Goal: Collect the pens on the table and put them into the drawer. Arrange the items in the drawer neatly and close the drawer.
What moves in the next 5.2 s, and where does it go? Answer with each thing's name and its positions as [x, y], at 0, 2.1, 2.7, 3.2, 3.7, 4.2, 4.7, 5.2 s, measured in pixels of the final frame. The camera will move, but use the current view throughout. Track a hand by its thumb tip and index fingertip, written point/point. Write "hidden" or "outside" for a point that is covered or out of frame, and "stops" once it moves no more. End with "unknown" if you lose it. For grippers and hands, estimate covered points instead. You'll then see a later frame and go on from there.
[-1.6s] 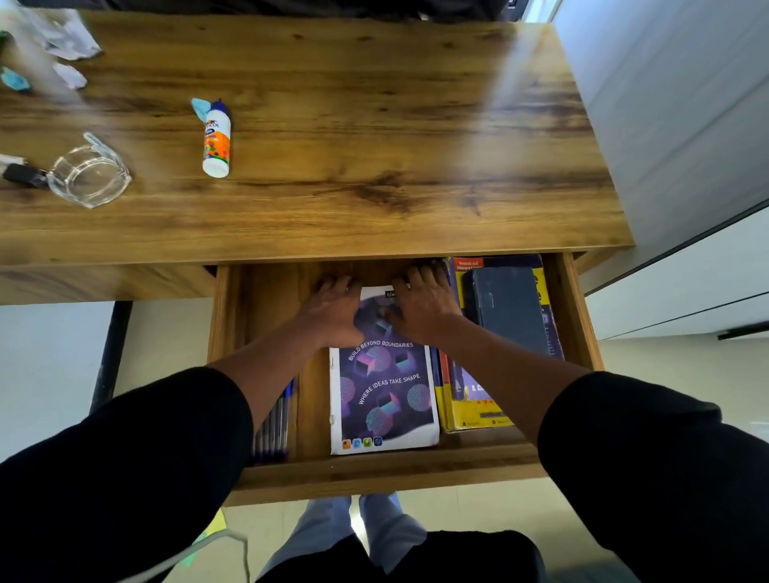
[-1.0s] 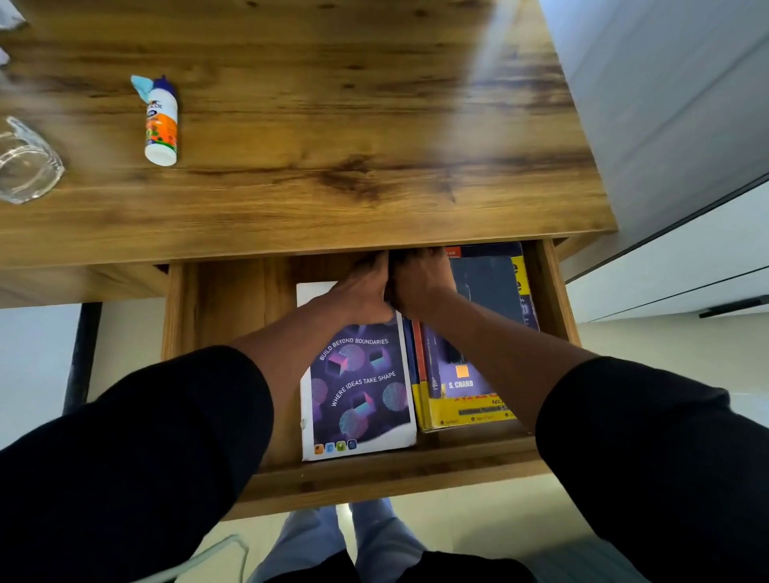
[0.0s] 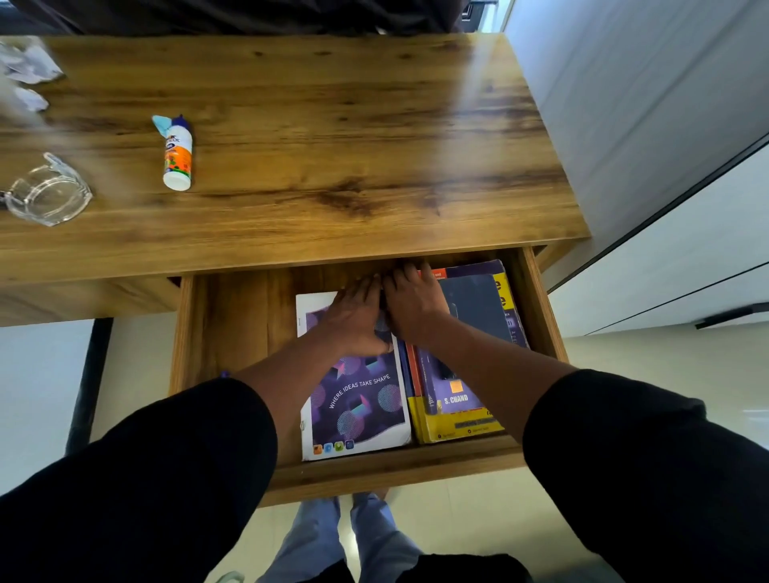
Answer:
wooden drawer: [364, 385] [363, 418] [367, 332] [367, 303] [365, 285] [370, 279] stops
stack of books with dark diary on top: [465, 349] [461, 275] [461, 275] [461, 275] hidden hidden hidden hidden
left hand: [391, 346]/[375, 273] [263, 452]/[301, 459] [258, 336]/[296, 352] [258, 272]/[284, 299] [257, 228]/[282, 262] [250, 209]/[287, 229] [226, 290]/[268, 291] [29, 331]/[98, 327]

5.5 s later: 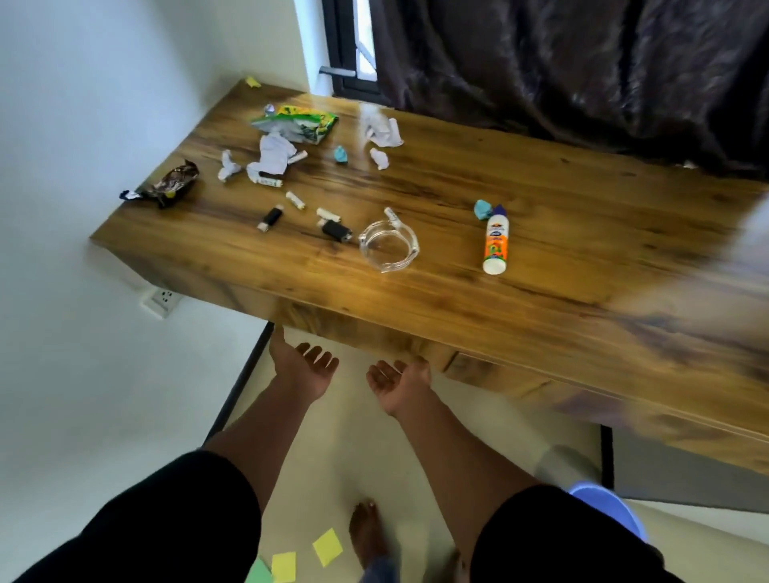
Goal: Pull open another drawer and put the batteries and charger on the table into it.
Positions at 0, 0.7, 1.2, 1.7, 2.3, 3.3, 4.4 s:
wooden drawer: [270, 308] [267, 310] [266, 310] [280, 326] [272, 351] [276, 350] [252, 361]
left hand: [287, 321]/[317, 335] [258, 303]/[300, 316] [257, 308]/[298, 312] [243, 341]/[283, 341] [212, 349]/[176, 341] [269, 383]/[258, 362] [338, 236]/[343, 246]
right hand: [411, 357]/[388, 360] [393, 347]/[371, 339] [390, 347]/[365, 344] [380, 381]/[354, 377] [254, 410]/[250, 419] [312, 399]/[330, 402] [371, 233]/[364, 239]

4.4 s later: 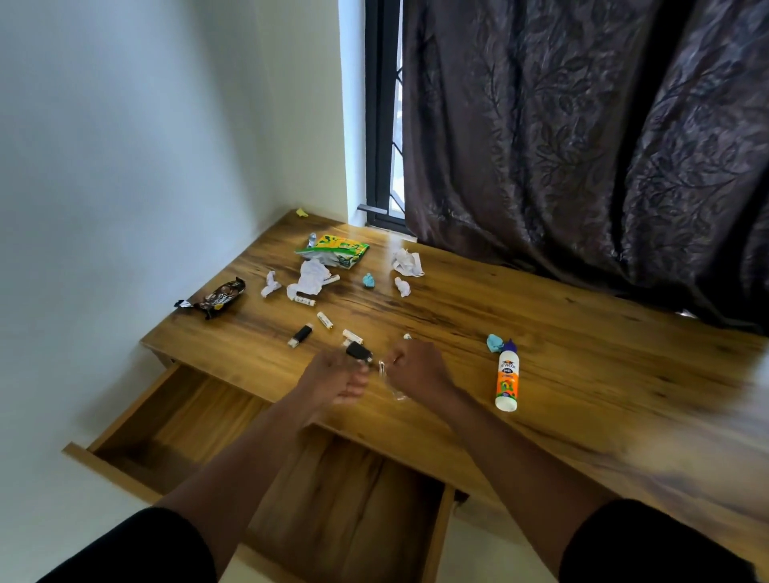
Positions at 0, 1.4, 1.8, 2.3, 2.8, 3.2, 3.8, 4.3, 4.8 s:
white battery: [407, 339] [329, 332] [301, 337] [309, 338] [302, 343] [285, 342] [282, 335] [269, 339] [275, 335]
white battery: [324, 320] [357, 307] [326, 321] [333, 329] [328, 324] [324, 321] [281, 319] [273, 326] [280, 322]
white battery: [352, 337] [352, 337] [349, 336] [320, 307] [301, 328] [284, 327] [277, 320] [265, 323] [272, 319]
left hand: [361, 366]/[365, 374] [308, 304]/[341, 310] [281, 308]/[307, 312] [289, 310]/[312, 315] [292, 313]/[311, 311] [276, 312]/[294, 312] [272, 308]/[293, 301] [259, 307]/[275, 307] [268, 303]/[282, 303]
right hand: [392, 364]/[384, 368] [359, 304]/[358, 302] [346, 333]/[347, 326] [321, 309]/[322, 306] [310, 297]/[308, 299] [324, 325]/[324, 315] [283, 316]/[279, 312] [314, 304]/[313, 297] [312, 299]/[311, 297]

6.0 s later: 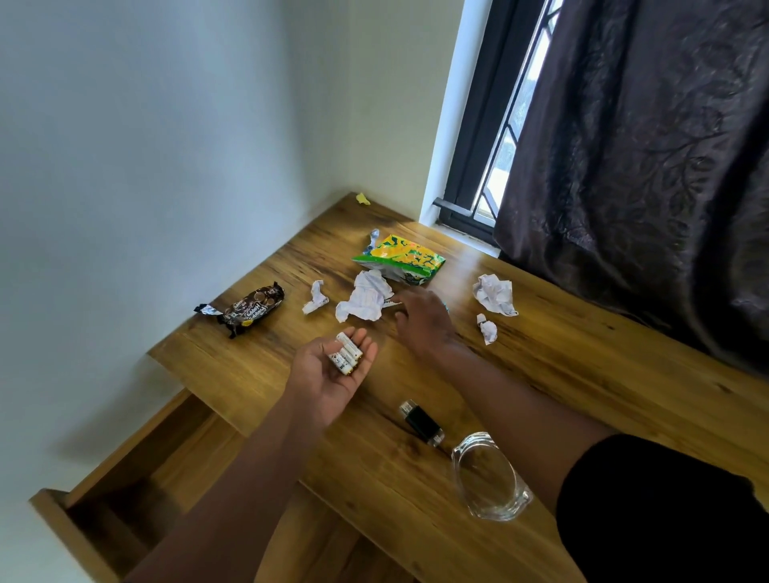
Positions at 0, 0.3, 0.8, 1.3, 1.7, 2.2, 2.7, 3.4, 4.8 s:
white battery: [340, 363] [344, 363] [359, 372] hidden hidden hidden hidden hidden hidden
white battery: [350, 345] [357, 344] [372, 353] hidden hidden hidden hidden hidden hidden
white battery: [392, 303] [392, 307] [406, 315] [473, 419] [503, 465] hidden hidden hidden hidden
left hand: [347, 350]/[359, 336] [347, 349]/[369, 335] [376, 353]/[383, 344] [463, 426]/[464, 419] [500, 479]/[498, 463] [491, 465]/[496, 462] [494, 463]/[499, 462] [501, 437]/[490, 451] [504, 497]/[487, 454]
right hand: [401, 313]/[393, 303] [400, 314]/[393, 302] [417, 327]/[410, 317] [471, 425]/[478, 422] [499, 480]/[503, 465] [511, 476]/[511, 460] [512, 472]/[512, 458] [500, 469]/[501, 468] [501, 449]/[505, 451]

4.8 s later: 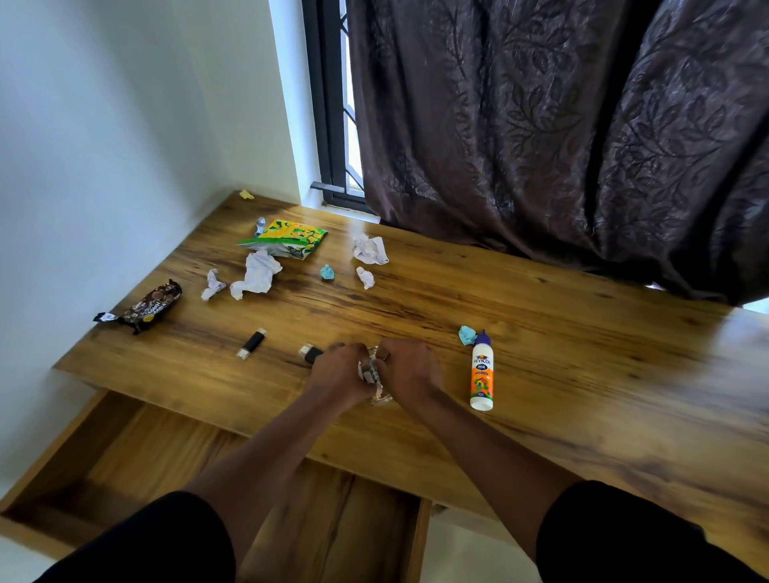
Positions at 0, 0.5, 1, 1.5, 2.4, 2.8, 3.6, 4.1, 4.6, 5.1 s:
round glass dish: [376, 375] [375, 376] [377, 376] [376, 376] [375, 375] [374, 374] [371, 373] [363, 399] [321, 516] [331, 530]
left hand: [381, 388]/[367, 363] [378, 385]/[364, 364] [364, 391]/[357, 362] [366, 390]/[357, 363] [360, 391]/[355, 373] [367, 389]/[354, 355] [335, 406]/[300, 341] [329, 418]/[290, 356] [309, 441]/[287, 372] [308, 440]/[286, 372]
right hand: [376, 356]/[380, 357] [376, 357]/[376, 357] [383, 389]/[372, 363] [381, 389]/[372, 360] [381, 385]/[375, 359] [381, 381]/[382, 342] [357, 411]/[380, 336] [351, 433]/[372, 360] [309, 571]/[315, 474] [320, 575]/[318, 494]

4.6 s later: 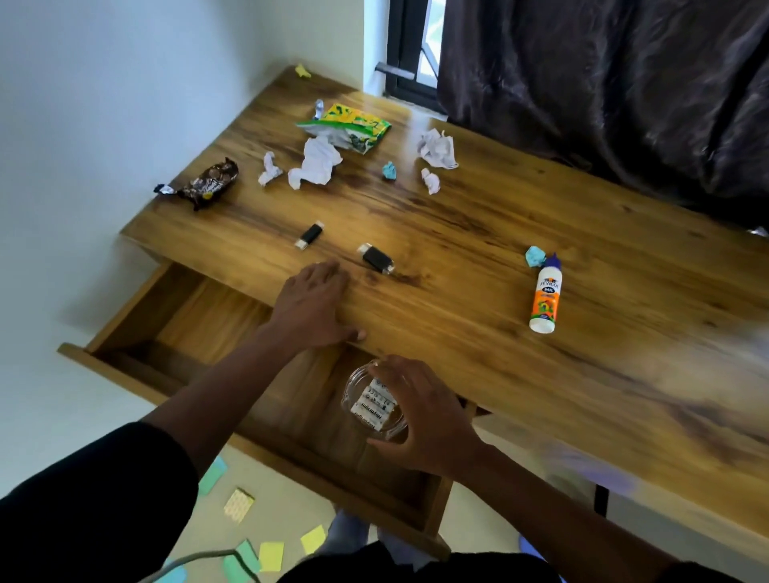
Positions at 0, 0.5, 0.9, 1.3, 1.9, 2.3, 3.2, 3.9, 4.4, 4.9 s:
slim black USB adapter: [310, 234] [310, 234] [310, 234] [310, 234] [310, 234] [311, 232] [300, 293] [303, 361] [312, 355] [316, 352]
wide black USB charger: [376, 258] [376, 258] [376, 258] [376, 258] [376, 258] [366, 250] [342, 309] [326, 376] [327, 364] [332, 362]
left hand: [366, 335]/[347, 268] [365, 334]/[345, 267] [364, 333]/[343, 267] [365, 333]/[344, 267] [338, 271]/[332, 253] [312, 237]/[304, 216] [301, 300]/[297, 292] [305, 358]/[297, 362] [315, 357]/[310, 357] [313, 357]/[305, 351]
right hand: [365, 442]/[373, 364] [367, 448]/[369, 382] [375, 425]/[381, 369] [378, 423]/[379, 371] [360, 321]/[355, 326] [365, 255]/[365, 237] [331, 312]/[341, 300] [318, 376]/[325, 374] [329, 355]/[339, 345] [335, 378]/[348, 347]

